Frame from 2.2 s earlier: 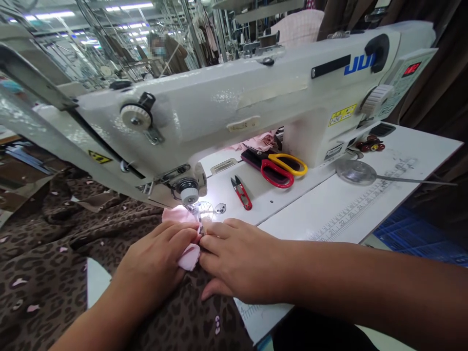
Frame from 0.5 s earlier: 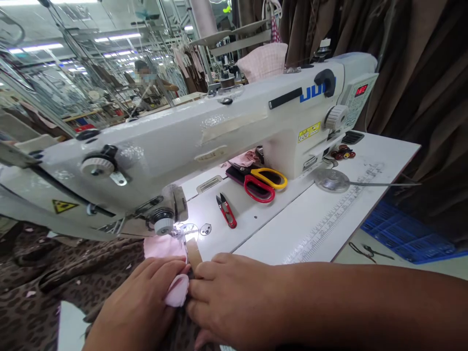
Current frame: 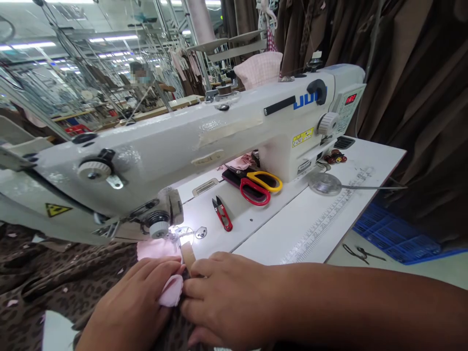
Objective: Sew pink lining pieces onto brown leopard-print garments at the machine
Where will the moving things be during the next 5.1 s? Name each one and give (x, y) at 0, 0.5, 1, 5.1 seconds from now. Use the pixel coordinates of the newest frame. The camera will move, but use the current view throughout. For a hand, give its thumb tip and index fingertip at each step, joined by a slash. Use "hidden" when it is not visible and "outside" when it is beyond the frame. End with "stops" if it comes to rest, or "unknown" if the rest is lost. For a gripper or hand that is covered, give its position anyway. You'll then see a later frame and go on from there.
pink lining piece: (161, 259) (158, 275) (162, 305) (165, 325)
brown leopard-print garment: (51, 278) (44, 285) outside outside
left hand: (169, 283)/(182, 272) (158, 315)/(168, 295) outside/(179, 331) (134, 330)/(140, 303)
right hand: (184, 347)/(191, 313) outside/(205, 338) outside outside

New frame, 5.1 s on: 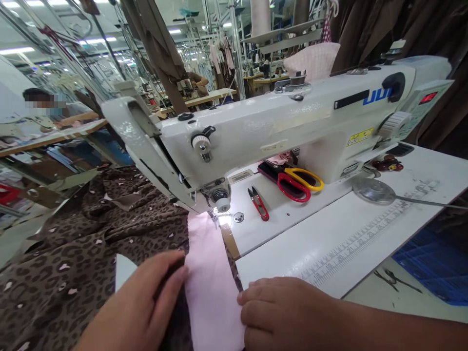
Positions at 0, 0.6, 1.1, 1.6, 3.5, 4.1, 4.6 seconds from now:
pink lining piece: (210, 283) (206, 286) (205, 285) (200, 273) (204, 273) (213, 281) (219, 285)
brown leopard-print garment: (84, 249) (72, 252) (80, 243) (110, 223) (127, 222) (123, 219) (122, 218)
left hand: (188, 280)/(188, 261) (174, 253)/(169, 236) (213, 231)/(196, 241) (207, 227)/(188, 239) (206, 233)/(189, 250) (208, 235)/(191, 258) (210, 252)/(218, 249)
right hand: (241, 346)/(253, 347) outside outside outside/(235, 349) outside/(230, 343) (233, 349)/(256, 341) (233, 345)/(251, 341)

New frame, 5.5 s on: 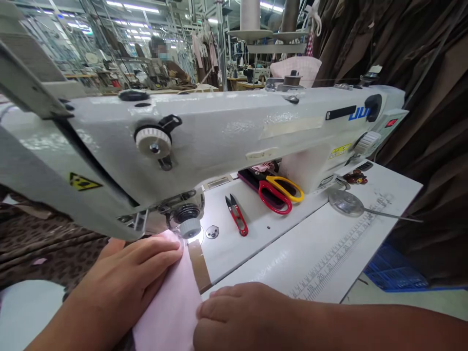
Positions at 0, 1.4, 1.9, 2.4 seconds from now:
pink lining piece: (170, 302) (172, 302) (167, 290) (170, 291)
brown leopard-print garment: (40, 249) (5, 253) (9, 253) (1, 253)

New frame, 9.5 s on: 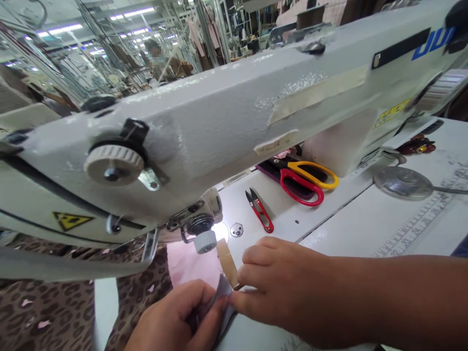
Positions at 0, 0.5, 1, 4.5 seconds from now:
pink lining piece: hidden hidden (190, 261) (192, 273)
brown leopard-print garment: (55, 312) (57, 312) (45, 316) outside
gray lining piece: (221, 302) (222, 306) (222, 315) (209, 337)
right hand: (263, 309)/(242, 302) (253, 317)/(243, 299) (253, 318)/(238, 299) (243, 315)/(228, 307)

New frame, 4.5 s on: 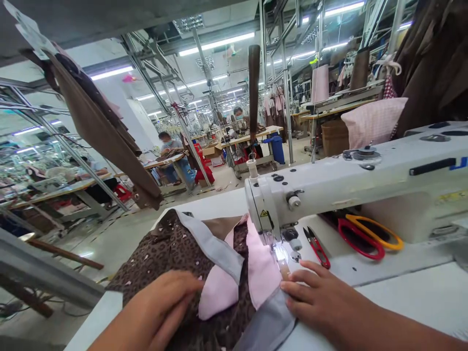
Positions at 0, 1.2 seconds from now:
gray lining piece: (269, 322) (278, 314)
left hand: (188, 295)/(205, 294) (253, 301)/(271, 297)

